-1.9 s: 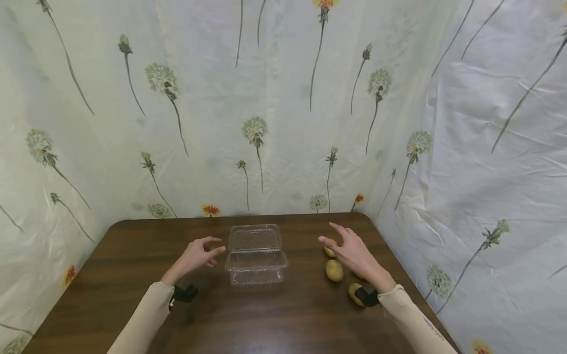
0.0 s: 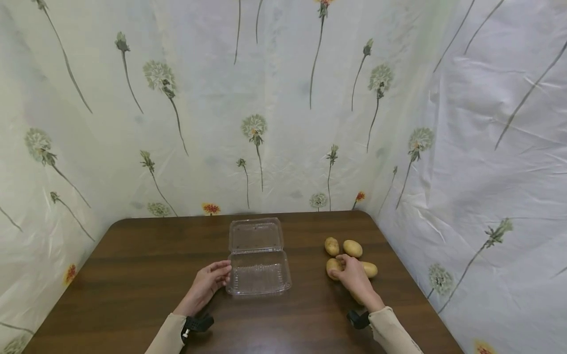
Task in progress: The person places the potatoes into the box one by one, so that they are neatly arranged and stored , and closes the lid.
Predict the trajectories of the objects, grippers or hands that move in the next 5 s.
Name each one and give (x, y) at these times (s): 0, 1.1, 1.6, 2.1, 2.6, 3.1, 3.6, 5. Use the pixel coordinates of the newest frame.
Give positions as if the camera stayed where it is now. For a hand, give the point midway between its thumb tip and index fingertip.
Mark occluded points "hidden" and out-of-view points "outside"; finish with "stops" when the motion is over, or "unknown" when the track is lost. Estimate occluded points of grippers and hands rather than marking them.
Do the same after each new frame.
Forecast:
yellow potato: (334, 268) (334, 268) (333, 268) (332, 265) (333, 262) (335, 261) (332, 257) (313, 246)
right hand: (342, 261) (342, 261) (341, 262) (342, 259) (342, 255) (343, 254) (341, 250) (325, 239)

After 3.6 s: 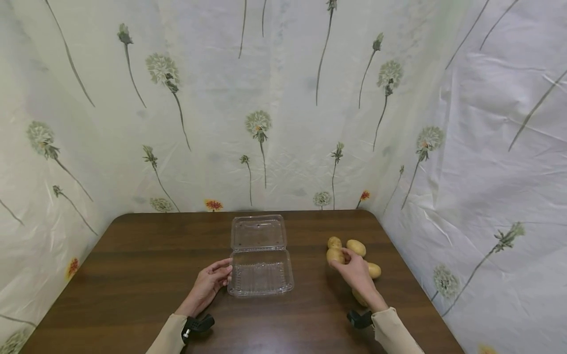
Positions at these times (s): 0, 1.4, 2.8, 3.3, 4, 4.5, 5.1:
yellow potato: (336, 258) (317, 246) (281, 240) (263, 245) (247, 256) (244, 263) (242, 266)
right hand: (345, 250) (328, 239) (294, 234) (276, 239) (260, 250) (257, 257) (254, 261)

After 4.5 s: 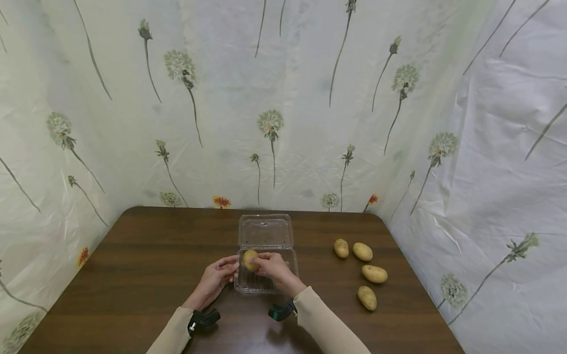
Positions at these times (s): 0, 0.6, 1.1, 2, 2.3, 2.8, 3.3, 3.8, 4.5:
right hand: (264, 256) (262, 259) (263, 260) (266, 259) (269, 253) (274, 248) (285, 246) (293, 248) (310, 257)

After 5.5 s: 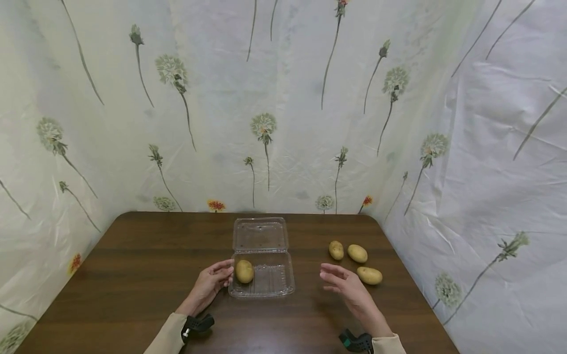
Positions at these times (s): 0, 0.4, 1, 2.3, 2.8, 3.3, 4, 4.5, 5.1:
yellow potato: (362, 300) (362, 300) (362, 300) (362, 300) (362, 300) (360, 300) (360, 296) (360, 292) (356, 286)
right hand: (330, 265) (344, 264) (367, 268) (372, 283) (370, 288) (367, 290) (368, 286) (367, 282) (364, 277)

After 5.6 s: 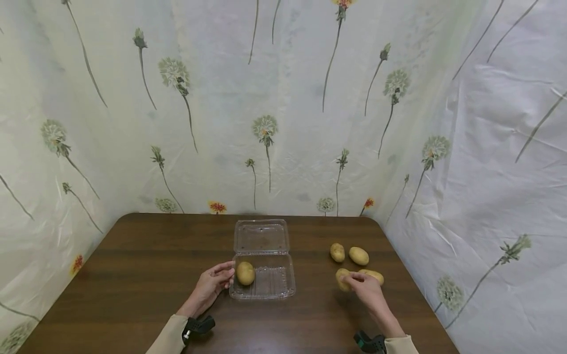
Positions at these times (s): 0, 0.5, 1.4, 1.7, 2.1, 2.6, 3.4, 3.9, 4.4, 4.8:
yellow potato: (345, 280) (336, 274) (316, 259) (308, 256) (294, 251) (278, 253) (267, 258) (264, 261) (261, 269) (261, 270)
right hand: (353, 271) (345, 265) (325, 252) (318, 248) (304, 245) (288, 248) (278, 252) (274, 257) (272, 263) (271, 265)

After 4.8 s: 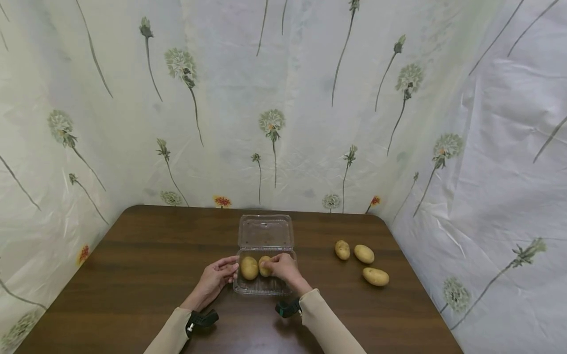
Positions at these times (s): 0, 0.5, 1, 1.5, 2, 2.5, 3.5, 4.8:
right hand: (276, 262) (278, 262) (279, 261) (280, 255) (281, 250) (279, 248) (305, 247) (365, 254)

